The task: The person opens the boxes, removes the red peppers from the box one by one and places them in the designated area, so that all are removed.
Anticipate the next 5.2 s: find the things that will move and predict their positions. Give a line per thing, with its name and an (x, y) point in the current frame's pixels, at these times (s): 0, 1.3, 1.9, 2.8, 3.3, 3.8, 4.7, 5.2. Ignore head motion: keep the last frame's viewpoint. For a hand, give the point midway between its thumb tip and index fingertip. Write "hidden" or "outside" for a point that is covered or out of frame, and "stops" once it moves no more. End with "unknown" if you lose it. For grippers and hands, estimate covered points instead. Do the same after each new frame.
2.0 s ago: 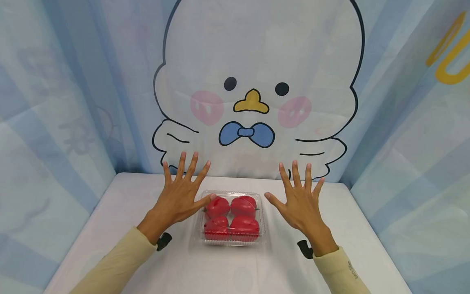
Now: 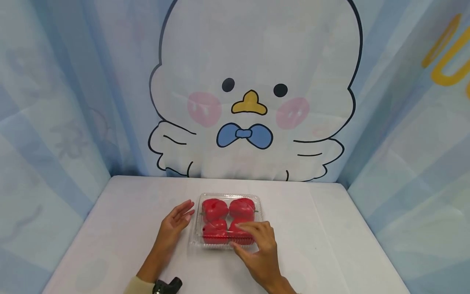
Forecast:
clear plastic clamshell box lid: (228, 220) (229, 219) (229, 217) (229, 211) (229, 205) (230, 198) (231, 183) (231, 178)
left hand: (194, 207) (197, 212) (197, 213) (199, 218) stops
right hand: (235, 232) (230, 245) (231, 243) (233, 231) (236, 223) (241, 206) (260, 185) (264, 178)

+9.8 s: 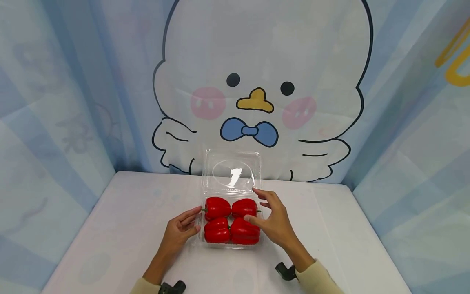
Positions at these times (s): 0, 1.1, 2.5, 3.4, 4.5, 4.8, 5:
red bell pepper: (245, 231) (245, 229) (247, 227) (264, 211) (277, 205) (280, 206) (281, 207)
right hand: (250, 202) (239, 224) (243, 222) (261, 206) (277, 199) (279, 200) (281, 201)

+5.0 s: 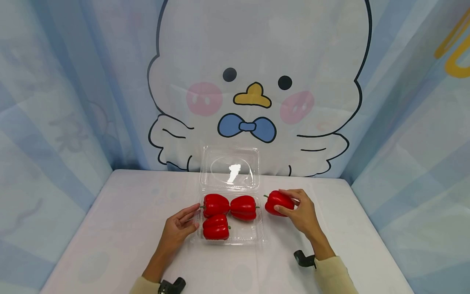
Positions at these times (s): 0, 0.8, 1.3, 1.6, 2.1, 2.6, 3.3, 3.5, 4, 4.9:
right hand: (279, 197) (282, 200) (281, 202) (280, 204) (279, 201) (272, 198) (253, 200) (249, 202) (243, 206) (242, 207)

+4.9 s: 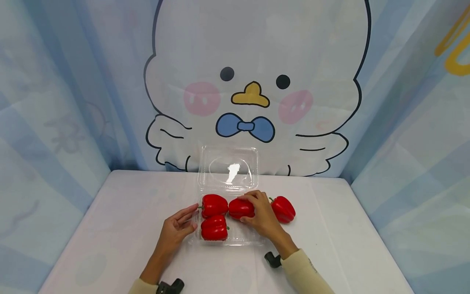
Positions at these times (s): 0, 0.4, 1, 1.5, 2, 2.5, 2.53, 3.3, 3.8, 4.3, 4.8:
red bell pepper: (242, 208) (242, 209) (242, 208) (248, 208) (256, 210) (266, 214) (267, 215) (280, 222) (284, 227) (286, 231) (288, 233)
right hand: (241, 207) (241, 207) (243, 207) (247, 207) (257, 209) (266, 213) (267, 214) (280, 220) (284, 223) (286, 226) (288, 228)

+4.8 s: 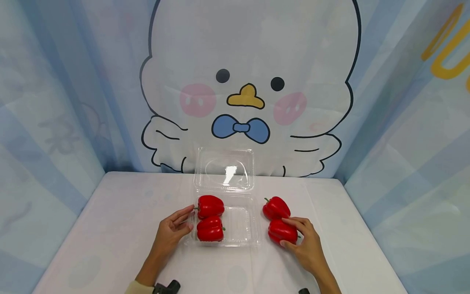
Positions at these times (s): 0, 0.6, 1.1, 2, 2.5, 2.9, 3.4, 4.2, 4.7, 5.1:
right hand: (283, 228) (283, 229) (283, 228) (274, 219) (263, 219) (253, 218) (240, 219) (223, 221) (213, 222) (208, 223)

